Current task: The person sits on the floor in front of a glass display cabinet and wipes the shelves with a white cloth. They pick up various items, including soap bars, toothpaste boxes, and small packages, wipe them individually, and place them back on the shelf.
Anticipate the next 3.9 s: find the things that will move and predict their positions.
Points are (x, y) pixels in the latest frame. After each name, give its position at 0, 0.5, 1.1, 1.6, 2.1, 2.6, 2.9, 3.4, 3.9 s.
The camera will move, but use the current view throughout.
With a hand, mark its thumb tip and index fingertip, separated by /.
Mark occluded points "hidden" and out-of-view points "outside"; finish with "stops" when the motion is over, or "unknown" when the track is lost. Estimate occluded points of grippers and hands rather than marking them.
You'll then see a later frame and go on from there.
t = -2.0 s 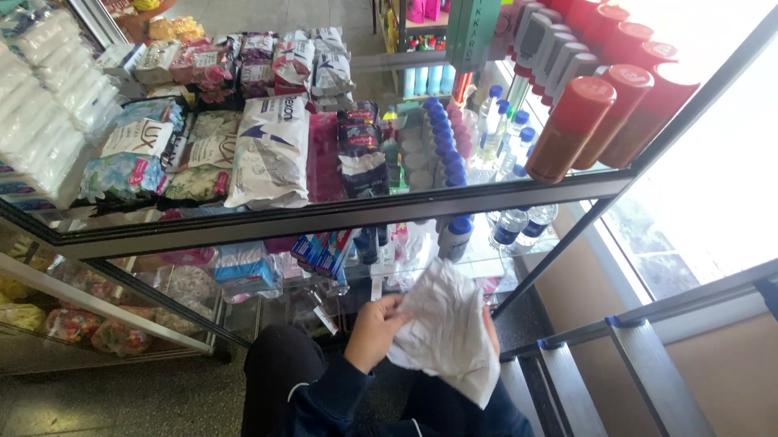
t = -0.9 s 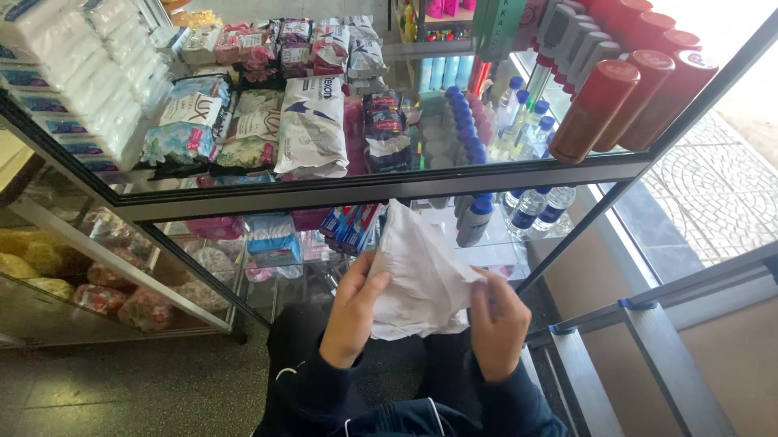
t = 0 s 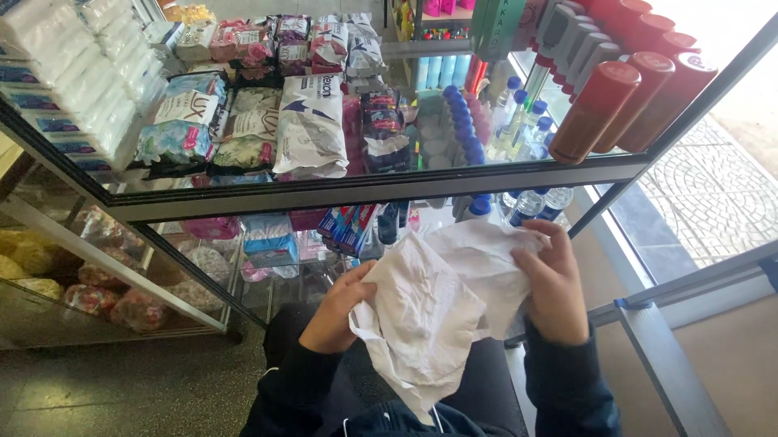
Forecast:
white cloth: (435, 303) (410, 327) (408, 292) (410, 307) (414, 316) (424, 300) (436, 307) (456, 282) (473, 298)
left hand: (378, 284)/(390, 264) (389, 277)/(390, 278) (389, 259)/(384, 235) (407, 293)/(399, 259) (400, 300)/(398, 272) (417, 305)/(398, 256) (449, 365)/(444, 289) (449, 314)/(453, 278) (530, 180)/(527, 168)
right hand: (508, 250)/(517, 225) (431, 321)/(415, 304) (415, 329)/(403, 285) (418, 313)/(408, 307) (429, 324)/(410, 299) (421, 313)/(428, 296) (467, 286)/(434, 284) (461, 314)/(436, 287) (481, 298)/(464, 286)

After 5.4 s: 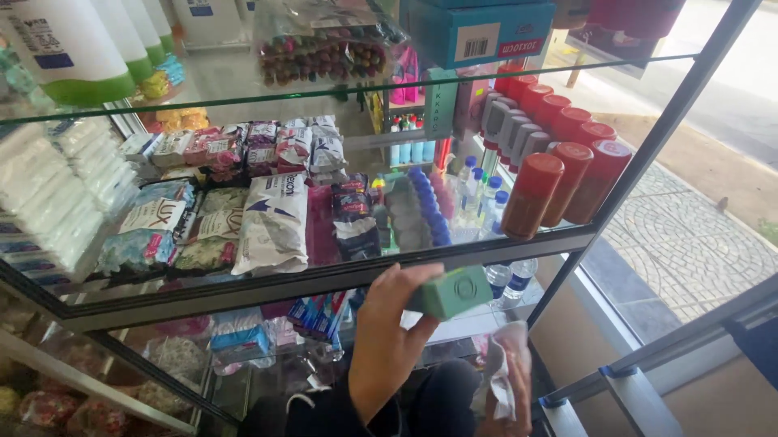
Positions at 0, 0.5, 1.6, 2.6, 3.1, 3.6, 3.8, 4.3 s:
white cloth: (500, 376) (431, 355) (421, 401) (422, 394) (424, 385) (426, 374) (478, 363) (409, 339)
green box: (451, 293) (365, 374) (411, 296) hidden hidden hidden hidden hidden
green box: (441, 104) (441, 104) (441, 104) (441, 104) (438, 101) (448, 143) (421, 276) (325, 363)
left hand: (440, 306)/(442, 269) (361, 388)/(364, 357) (407, 273)/(411, 266) (449, 145)/(451, 138) (442, 99)/(430, 76) (456, 150)/(436, 124) (425, 287)/(418, 251) (331, 379)/(325, 345)
right hand: (483, 386)/(507, 352) (435, 380)/(421, 349) (431, 434)/(412, 398) (422, 418)/(413, 389) unknown

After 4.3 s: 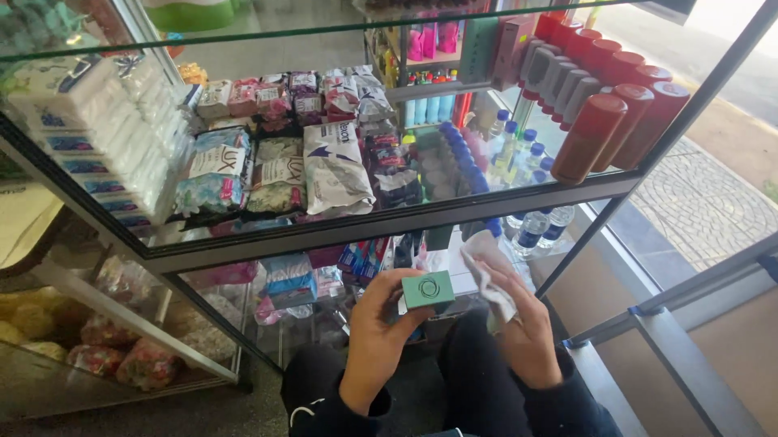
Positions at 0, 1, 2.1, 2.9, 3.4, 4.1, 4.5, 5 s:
white cloth: (487, 277) (482, 338) (468, 333) (477, 329) (482, 326) (505, 311) (497, 333) (510, 339)
green box: (424, 294) (452, 241) hidden hidden hidden (450, 245) stops
green box: (478, 51) (478, 51) (478, 51) (487, 47) (493, 45) (475, 208) (460, 338) (469, 346)
left hand: (432, 307)/(425, 277) (450, 238)/(449, 212) (568, 156)/(555, 152) (488, 63)/(498, 52) (487, 85)/(490, 52) (501, 309)/(494, 282) (491, 344)/(479, 312) (486, 360)/(479, 334)
right hand: (491, 298)/(483, 269) (493, 370)/(475, 330) (479, 369)/(464, 327) unknown

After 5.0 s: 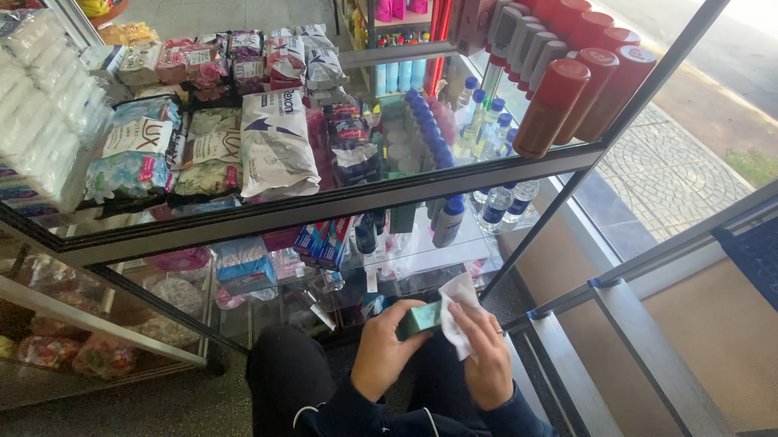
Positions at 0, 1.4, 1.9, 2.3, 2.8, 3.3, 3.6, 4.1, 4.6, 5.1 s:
white cloth: (459, 311) hidden hidden hidden (438, 345) (477, 311) (443, 304) (458, 323) (428, 362) (439, 351)
green box: (421, 319) hidden hidden (401, 223) stops
pair of pink boxes: (473, 24) outside outside (468, 30) (450, 296) (406, 324) (397, 333) (383, 337) (378, 317) (339, 279)
left hand: (434, 333)/(428, 307) (478, 22)/outside (488, 3)/outside (480, 31)/outside (461, 339)/(428, 263) (424, 348)/(390, 301) (420, 356)/(389, 314) (417, 362)/(381, 311) (405, 335)/(375, 302) (364, 285)/(327, 271)

